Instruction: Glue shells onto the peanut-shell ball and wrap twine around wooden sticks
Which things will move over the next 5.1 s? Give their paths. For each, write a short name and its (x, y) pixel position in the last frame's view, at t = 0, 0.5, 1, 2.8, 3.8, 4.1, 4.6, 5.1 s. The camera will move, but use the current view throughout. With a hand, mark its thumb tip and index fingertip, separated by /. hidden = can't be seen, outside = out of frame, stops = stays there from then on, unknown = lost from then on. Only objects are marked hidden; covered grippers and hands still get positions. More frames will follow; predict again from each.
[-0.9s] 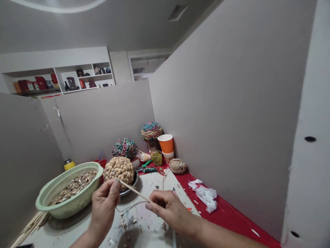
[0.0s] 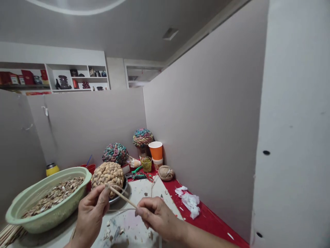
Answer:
wooden stick: (130, 203) (126, 209) (117, 195) (119, 204) (119, 204) (122, 204) (123, 207) (125, 207)
strand of jute twine: (121, 211) (114, 221) (112, 223) (112, 212) (113, 206) (116, 205) (121, 192) (122, 193)
left hand: (108, 191)/(109, 188) (100, 191)/(103, 185) (95, 185)/(98, 177) (105, 186)/(101, 182) (101, 187)/(103, 191) (105, 187)/(106, 195) (107, 191)/(110, 193) (108, 190)/(110, 194)
right hand: (135, 210)/(137, 221) (132, 211)/(133, 229) (121, 204)/(120, 211) (118, 219)/(124, 219) (120, 206)/(119, 221) (120, 212)/(125, 216) (126, 209)/(123, 224) (125, 211)/(129, 223)

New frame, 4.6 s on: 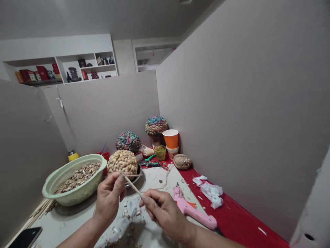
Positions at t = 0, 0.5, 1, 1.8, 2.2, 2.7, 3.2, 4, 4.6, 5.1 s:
strand of jute twine: (137, 179) (138, 180) (132, 191) (138, 179) (141, 180) (139, 181) (136, 191) (138, 179) (141, 186) (136, 189)
left hand: (122, 177)/(125, 179) (123, 176)/(126, 180) (123, 176)/(125, 179) (123, 177)/(125, 178) (123, 178)/(124, 181) (126, 179)/(126, 178) (127, 177)/(126, 179) (127, 177)/(126, 180) (126, 177)/(126, 178) (129, 175)/(128, 179)
right hand: (143, 196)/(140, 208) (141, 197)/(146, 208) (144, 196)/(140, 208) (143, 199)/(148, 209) (142, 199)/(140, 212) (143, 200)/(146, 210) (145, 197)/(143, 212) (143, 200)/(144, 211) (144, 199)/(146, 211) (144, 196)/(144, 206)

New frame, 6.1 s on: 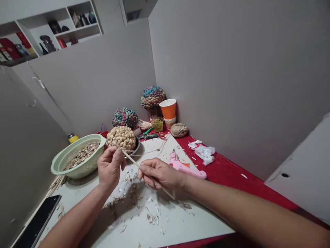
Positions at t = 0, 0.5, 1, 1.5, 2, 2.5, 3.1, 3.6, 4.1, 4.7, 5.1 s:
wooden stick: (138, 165) (137, 161) (137, 160) (136, 161) (136, 162) (138, 161) (137, 161) (135, 160) (138, 162) (137, 159) (138, 157)
strand of jute twine: (136, 154) (138, 154) (139, 155) (138, 154) (138, 152) (139, 151) (140, 150) (139, 151) (139, 148) (137, 150) (138, 151)
right hand: (139, 165)/(139, 178) (139, 166)/(142, 176) (138, 165)/(144, 172) (137, 167)/(139, 172) (139, 167)/(139, 175) (138, 167)/(143, 174) (138, 166)/(138, 176) (138, 165)/(138, 171) (139, 165)/(138, 175) (138, 165)/(143, 171) (140, 162)/(145, 170)

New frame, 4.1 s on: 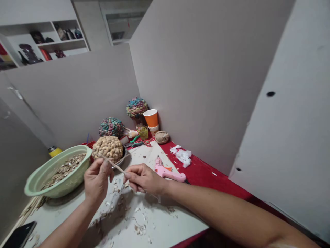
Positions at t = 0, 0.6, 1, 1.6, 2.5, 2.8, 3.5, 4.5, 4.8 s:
right hand: (124, 175)/(124, 184) (123, 174)/(128, 180) (125, 172)/(130, 179) (123, 176)/(127, 179) (124, 174)/(129, 183) (125, 176)/(126, 188) (124, 176)/(126, 187) (123, 178)/(129, 182) (124, 176)/(127, 186)

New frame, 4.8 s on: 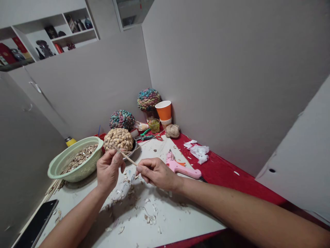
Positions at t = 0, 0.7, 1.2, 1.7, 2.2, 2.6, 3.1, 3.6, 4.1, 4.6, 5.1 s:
left hand: (120, 153)/(121, 156) (119, 152)/(121, 157) (118, 151)/(119, 160) (119, 152)/(118, 153) (120, 153)/(117, 152) (122, 153)/(122, 150) (121, 152)/(121, 152) (120, 154)/(122, 146) (119, 154)/(121, 149) stops
right hand: (136, 167)/(138, 177) (136, 166)/(136, 177) (134, 166)/(140, 173) (136, 164)/(141, 172) (137, 165)/(139, 173) (138, 164)/(137, 174) (137, 160)/(140, 167) (138, 159)/(139, 167) (139, 159)/(139, 169) (136, 164)/(136, 172) (135, 167)/(139, 170)

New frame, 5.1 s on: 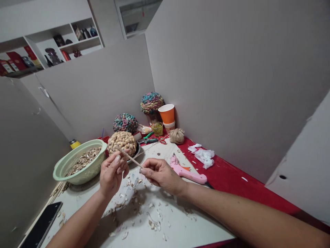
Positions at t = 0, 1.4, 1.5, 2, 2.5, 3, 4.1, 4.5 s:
left hand: (121, 157)/(128, 152) (120, 155)/(127, 153) (121, 155)/(128, 152) (120, 157)/(128, 152) (123, 157)/(126, 156) (122, 158)/(124, 162) (123, 156)/(123, 164) (121, 155)/(121, 164)
right hand: (140, 170)/(144, 174) (139, 171)/(143, 176) (139, 170)/(143, 177) (140, 170)/(140, 178) (138, 172)/(143, 175) (139, 172)/(141, 181) (139, 171)/(145, 178) (138, 172)/(141, 175)

